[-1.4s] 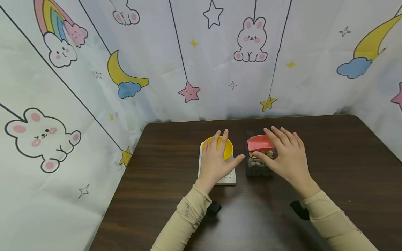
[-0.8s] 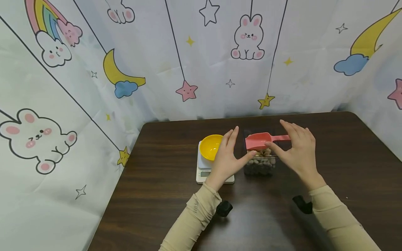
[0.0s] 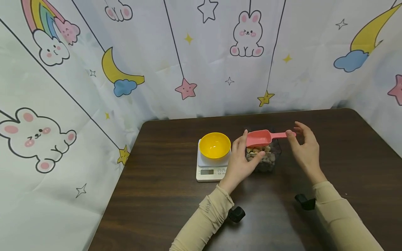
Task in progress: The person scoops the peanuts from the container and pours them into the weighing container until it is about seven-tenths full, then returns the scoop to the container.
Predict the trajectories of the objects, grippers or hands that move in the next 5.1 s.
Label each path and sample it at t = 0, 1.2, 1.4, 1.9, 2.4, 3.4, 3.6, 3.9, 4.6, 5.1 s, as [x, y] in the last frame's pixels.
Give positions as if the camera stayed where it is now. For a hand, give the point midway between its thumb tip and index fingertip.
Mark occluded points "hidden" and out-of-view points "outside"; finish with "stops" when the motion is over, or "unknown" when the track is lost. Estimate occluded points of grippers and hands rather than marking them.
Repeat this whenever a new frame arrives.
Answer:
pink plastic scoop: [264, 137] [264, 137] [264, 137] [264, 137] [266, 136] [269, 128] [269, 130] [266, 131] stops
right hand: [294, 127] [288, 128] [286, 130] [287, 133] [289, 130] [281, 119] [278, 122] [276, 124] [278, 125] [279, 126]

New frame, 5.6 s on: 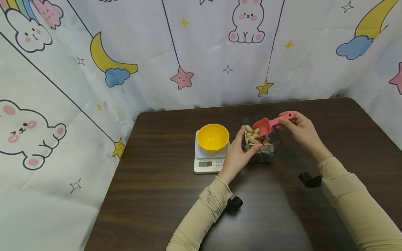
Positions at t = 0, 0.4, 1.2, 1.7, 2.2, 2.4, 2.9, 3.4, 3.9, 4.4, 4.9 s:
pink plastic scoop: [268, 125] [268, 125] [265, 124] [265, 125] [263, 125] [264, 125] [265, 126] [270, 125] [274, 119] [267, 110] [253, 109]
scoopful of peanuts: hidden hidden [250, 128] [251, 128] [252, 128] [253, 128] [254, 129] [257, 127] [259, 120] [252, 111] [238, 111]
right hand: [282, 118] [282, 119] [283, 119] [282, 122] [280, 122] [281, 122] [284, 122] [290, 122] [295, 116] [291, 105] [275, 106]

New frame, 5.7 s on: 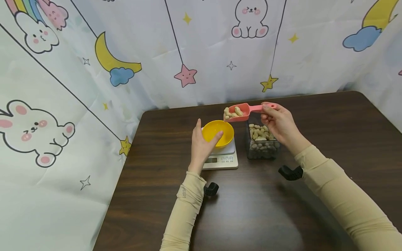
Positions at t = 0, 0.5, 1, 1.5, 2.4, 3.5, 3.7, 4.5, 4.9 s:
pink plastic scoop: [246, 111] [243, 114] [241, 118] [241, 121] [240, 119] [274, 101] [277, 104] [276, 115] [274, 116]
scoopful of peanuts: [233, 113] [231, 117] [228, 123] [218, 137] stops
left hand: [212, 125] [214, 131] [216, 134] [216, 134] [215, 130] [242, 119] [249, 121] [258, 128] [259, 128]
right hand: [266, 105] [260, 106] [256, 110] [255, 111] [256, 109] [297, 91] [301, 94] [296, 105] [291, 104]

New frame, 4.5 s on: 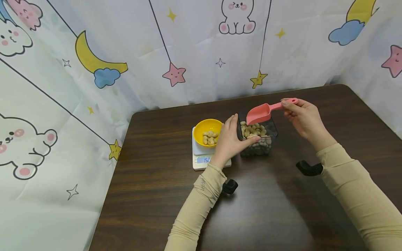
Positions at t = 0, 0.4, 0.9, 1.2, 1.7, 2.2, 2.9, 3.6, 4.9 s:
pink plastic scoop: [266, 112] [264, 113] [266, 113] [265, 113] [263, 116] [261, 120] [265, 119] [258, 120] [256, 121]
right hand: [285, 101] [280, 101] [277, 99] [274, 99] [271, 104] [268, 110] [275, 107] [266, 110] [271, 110]

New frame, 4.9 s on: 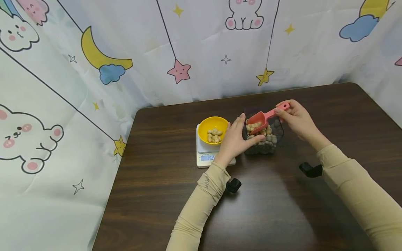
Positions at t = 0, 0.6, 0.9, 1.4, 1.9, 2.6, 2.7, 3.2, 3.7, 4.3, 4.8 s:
pink plastic scoop: [263, 119] [265, 121] [264, 118] [265, 116] [266, 115] [268, 114] [268, 114] [269, 115] [269, 115] [271, 115] [272, 113]
scoopful of peanuts: [254, 126] [255, 125] [253, 122] [253, 117] [253, 117] [254, 116] [254, 116] [255, 116] [256, 117] [258, 116] [258, 114]
right hand: [278, 109] [285, 112] [283, 113] [286, 110] [288, 111] [289, 111] [289, 112] [290, 112] [290, 112] [292, 113] [295, 111]

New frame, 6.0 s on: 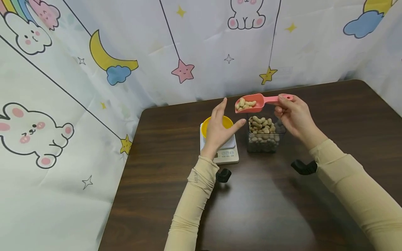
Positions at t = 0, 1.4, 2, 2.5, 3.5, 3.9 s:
pink plastic scoop: [259, 102] [240, 112] [237, 114] [236, 115] [246, 102] [261, 92]
scoopful of peanuts: [245, 105] [230, 117] [225, 122] [220, 131] [220, 131] hidden
left hand: [236, 109] [217, 127] [218, 129] [218, 129] [228, 115] [242, 108]
right hand: [281, 96] [257, 105] [251, 105] [249, 103] [264, 88] [283, 80]

